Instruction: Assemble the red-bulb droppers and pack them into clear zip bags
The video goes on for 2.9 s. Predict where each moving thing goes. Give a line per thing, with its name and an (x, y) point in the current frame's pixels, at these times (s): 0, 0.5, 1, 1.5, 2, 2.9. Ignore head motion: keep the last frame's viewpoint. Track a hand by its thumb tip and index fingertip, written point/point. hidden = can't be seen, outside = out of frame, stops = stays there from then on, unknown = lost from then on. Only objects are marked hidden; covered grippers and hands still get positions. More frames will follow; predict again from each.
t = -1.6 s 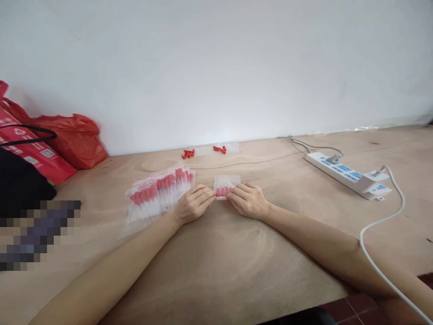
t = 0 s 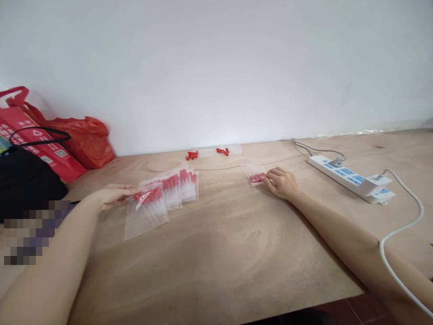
clear zip bag of red-bulb droppers: (146, 212) (175, 170) (225, 179) (222, 188) stops
left hand: (141, 191)/(140, 191) (165, 153)/(161, 157) (222, 182)/(223, 184) (220, 201)/(221, 203) (220, 199)/(221, 201) (233, 198)/(233, 198)
right hand: (263, 179)/(262, 179) (256, 183)/(254, 183) (251, 190)/(251, 184) (240, 199)/(241, 201) stops

